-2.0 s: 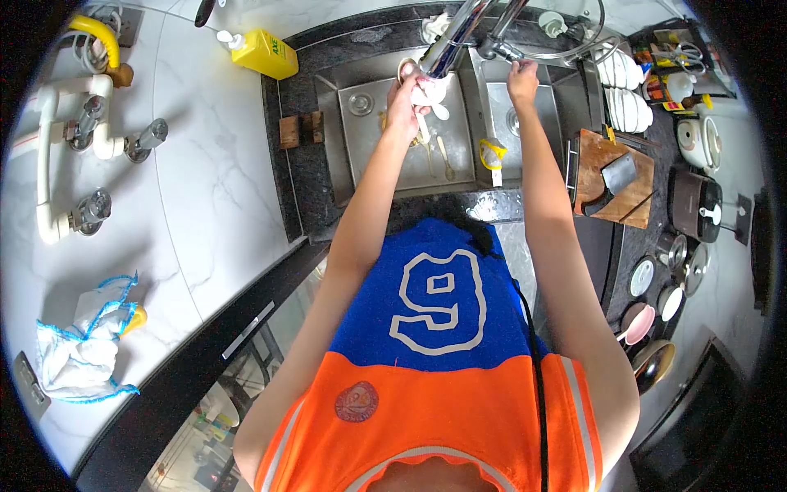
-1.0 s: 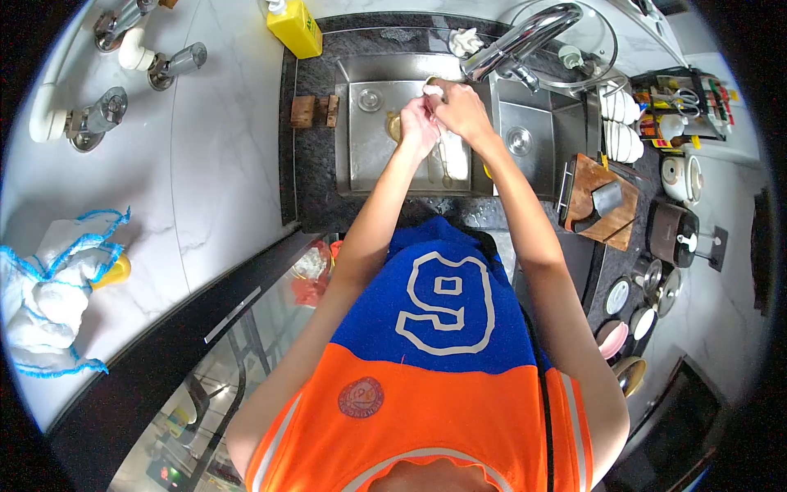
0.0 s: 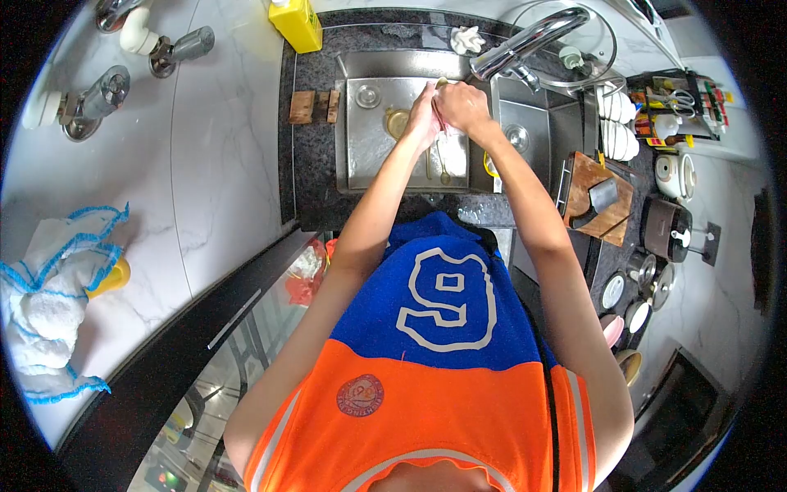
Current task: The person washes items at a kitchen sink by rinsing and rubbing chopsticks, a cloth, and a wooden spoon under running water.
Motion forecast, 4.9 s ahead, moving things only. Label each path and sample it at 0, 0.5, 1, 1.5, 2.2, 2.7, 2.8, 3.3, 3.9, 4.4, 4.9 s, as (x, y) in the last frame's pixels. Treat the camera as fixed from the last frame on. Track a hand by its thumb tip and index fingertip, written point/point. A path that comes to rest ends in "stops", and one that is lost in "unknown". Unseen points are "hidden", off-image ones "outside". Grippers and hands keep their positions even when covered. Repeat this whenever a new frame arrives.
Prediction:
light wooden spoon: (439, 105) (431, 99) (414, 104) (417, 101) (408, 102) (446, 104) (452, 102) (448, 111) (442, 114) (449, 93) (451, 98)
pink and white dishcloth: (441, 105) (445, 92) (436, 113) (439, 96) (472, 140) (468, 129) (467, 134) (454, 139) (448, 117) (435, 112) (438, 113)
left hand: (427, 83)/(446, 87) (432, 86)/(439, 87) (427, 100)/(430, 95) (430, 90)/(427, 90) (416, 99)/(412, 99) (454, 110)/(461, 108) (457, 107)/(467, 110) (455, 132)/(464, 124) (445, 131)/(449, 141) (448, 126)/(455, 130) (449, 133)/(452, 135)
right hand: (437, 96)/(450, 102) (444, 92)/(448, 86) (444, 103)/(440, 90) (440, 104)/(445, 86) (476, 104)/(460, 98) (474, 107)/(463, 103) (464, 111)/(462, 103) (449, 116)/(441, 114) (447, 93)/(443, 101) (435, 101)/(431, 95) (441, 105)/(438, 102)

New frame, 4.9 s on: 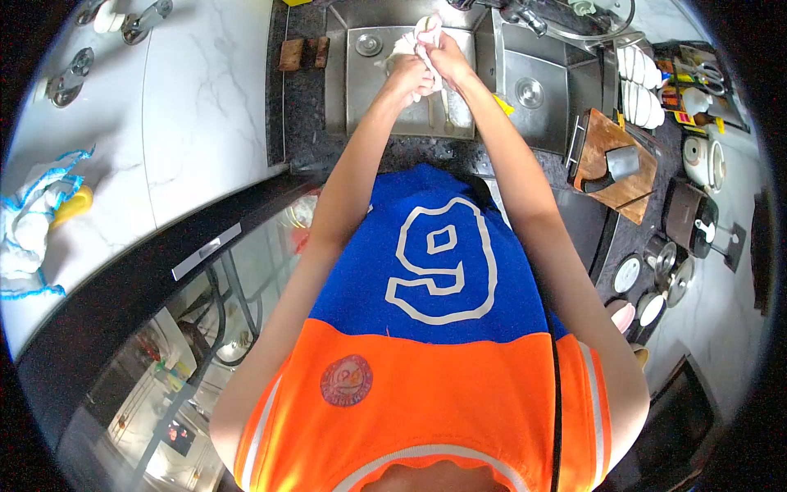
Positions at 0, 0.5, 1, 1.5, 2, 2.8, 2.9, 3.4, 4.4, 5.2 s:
light wooden spoon: (429, 31) (423, 48) (428, 46) (433, 34) (434, 18) (406, 13) (409, 13) (408, 14) (433, 29) (414, 42)
pink and white dishcloth: (421, 49) (422, 48) (439, 50) (441, 51) (427, 54) (425, 68) (423, 69) (430, 78) (460, 20) (431, 30)
left hand: (429, 68)/(430, 69) (425, 68)/(427, 71) (430, 68)/(432, 67) (431, 59)/(433, 61) (408, 35)/(405, 45) outside outside outside (426, 44)/(429, 50) (418, 53)/(418, 54)
right hand: (421, 39)/(421, 38) (416, 37)/(420, 40) (424, 35)/(430, 42) (430, 32)/(431, 38) (421, 28)/(433, 48) (419, 37)/(415, 55) (420, 41)/(411, 53) (427, 50)/(418, 63) (451, 18)/(437, 27) (418, 39)/(416, 34)

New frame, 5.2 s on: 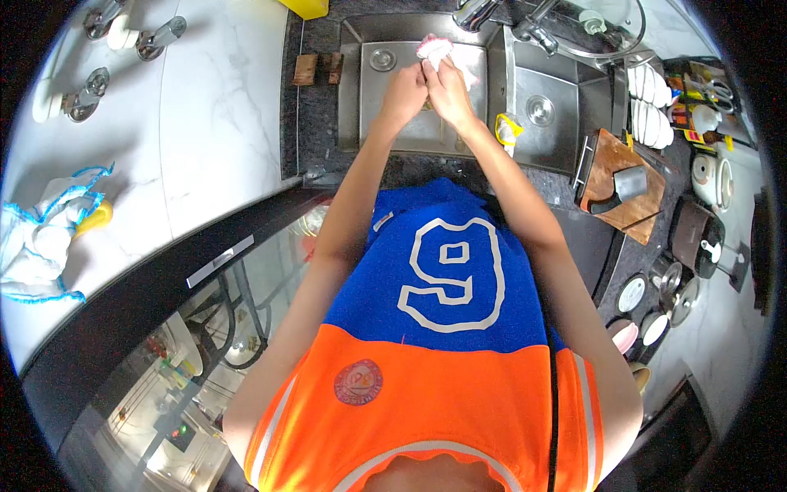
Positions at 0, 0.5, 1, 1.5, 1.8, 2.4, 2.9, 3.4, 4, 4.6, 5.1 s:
light wooden spoon: (424, 65) (440, 59) (438, 54) (444, 48) (443, 48) (448, 60) (443, 76) (417, 73) (355, 145) (299, 309) (255, 394)
pink and white dishcloth: (440, 54) (449, 42) (457, 46) (464, 49) (460, 53) (462, 47) (457, 66) (437, 87) (418, 163) (333, 320) (267, 392)
left hand: (428, 77)/(427, 77) (439, 76)/(440, 74) (435, 70)/(434, 73) (443, 71)/(440, 73) (441, 74)/(441, 76) (443, 91)/(446, 86) (440, 96)/(442, 99) (419, 99)/(423, 98) (373, 151)/(385, 148) (334, 329)/(325, 314) (267, 395)/(264, 392)
right hand: (428, 64)/(426, 58) (444, 44)/(438, 43) (441, 48)/(439, 65) (447, 52)/(443, 68) (447, 53)/(442, 66) (450, 54)/(444, 65) (449, 65)/(447, 83) (426, 90)/(426, 96) (434, 162)/(427, 143) (347, 332)/(340, 322) (266, 393)/(264, 387)

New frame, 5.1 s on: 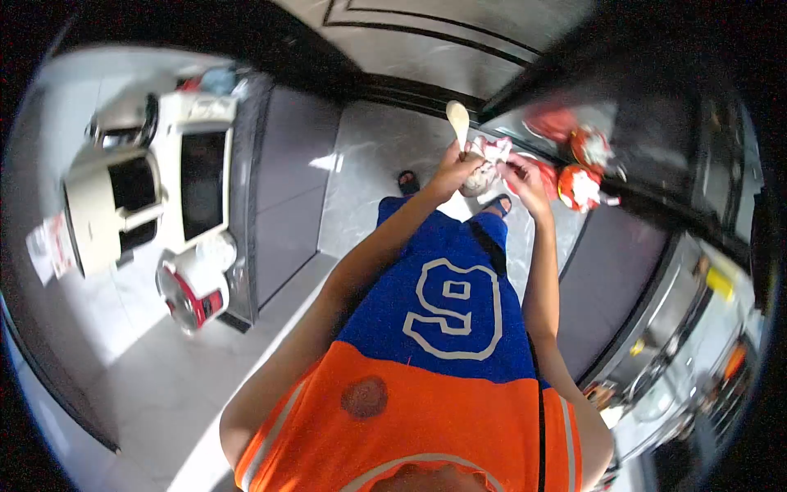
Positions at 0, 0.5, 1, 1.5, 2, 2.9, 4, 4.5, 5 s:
light wooden spoon: (460, 127) (349, 12) outside outside outside outside hidden hidden hidden
pink and white dishcloth: (484, 165) (379, 22) outside outside outside outside outside hidden hidden
left hand: (478, 163)/(473, 150) (372, 12)/(371, 16) outside outside outside outside outside unknown
right hand: (496, 170)/(495, 162) outside unknown

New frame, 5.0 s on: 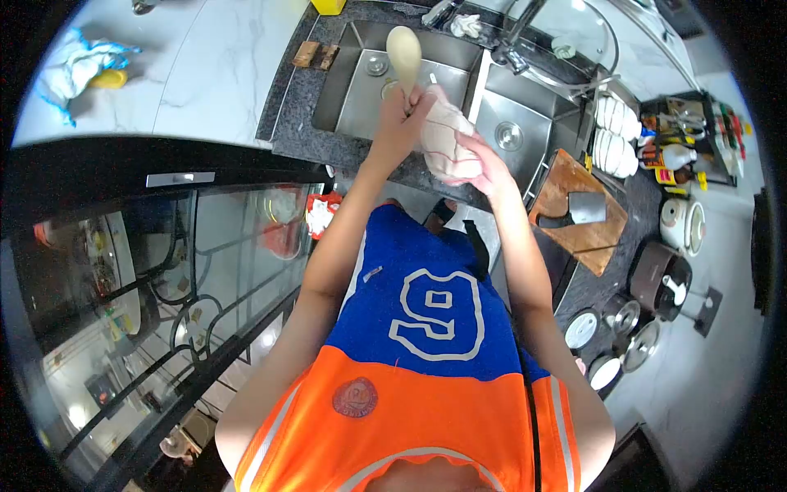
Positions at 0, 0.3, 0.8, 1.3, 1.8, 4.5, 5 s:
light wooden spoon: (405, 65) (405, 61) (423, 82) (424, 84) (422, 78) hidden (343, 21)
pink and white dishcloth: (448, 138) (444, 105) (444, 76) (436, 84) (437, 92) hidden (354, 16)
left hand: (430, 98)/(414, 105) (416, 82)/(409, 89) (423, 82)/(425, 87) (425, 91)/(429, 98) (421, 84)/(422, 95) unknown
right hand: (460, 130)/(443, 129) (461, 104)/(456, 107) (435, 76)/(436, 74) (446, 68)/(433, 65) (442, 73)/(432, 77) unknown

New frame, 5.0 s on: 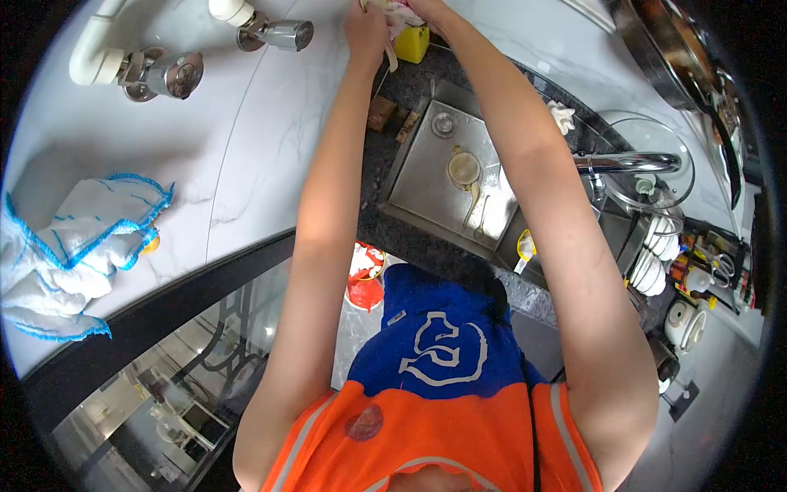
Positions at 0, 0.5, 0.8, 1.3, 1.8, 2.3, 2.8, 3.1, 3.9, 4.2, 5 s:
light wooden spoon: (384, 39) (389, 18) (388, 17) (387, 35) (468, 94) (500, 161) (509, 206) (526, 214) (519, 196) (521, 206) (513, 204)
pink and white dishcloth: (401, 17) (403, 21) (401, 23) (409, 27) (490, 121) (513, 188) (524, 222) (537, 235) (533, 209) stops
left hand: (377, 8)/(383, 7) outside outside/(395, 1) (390, 2)/(394, 1) (482, 88)/(474, 78) (520, 162)/(512, 150) (525, 203)/(514, 187) (542, 209)/(538, 191) (520, 180)/(528, 190) (520, 174)/(535, 184) (520, 174)/(531, 177)
right hand: outside/(395, 5) outside/(395, 6) outside/(396, 9) outside/(419, 11) (486, 118)/(487, 114) (508, 193)/(515, 180) (521, 216)/(517, 213) (538, 236)/(532, 229) (529, 219)/(531, 205) (526, 202)/(539, 206) (531, 191)/(535, 178)

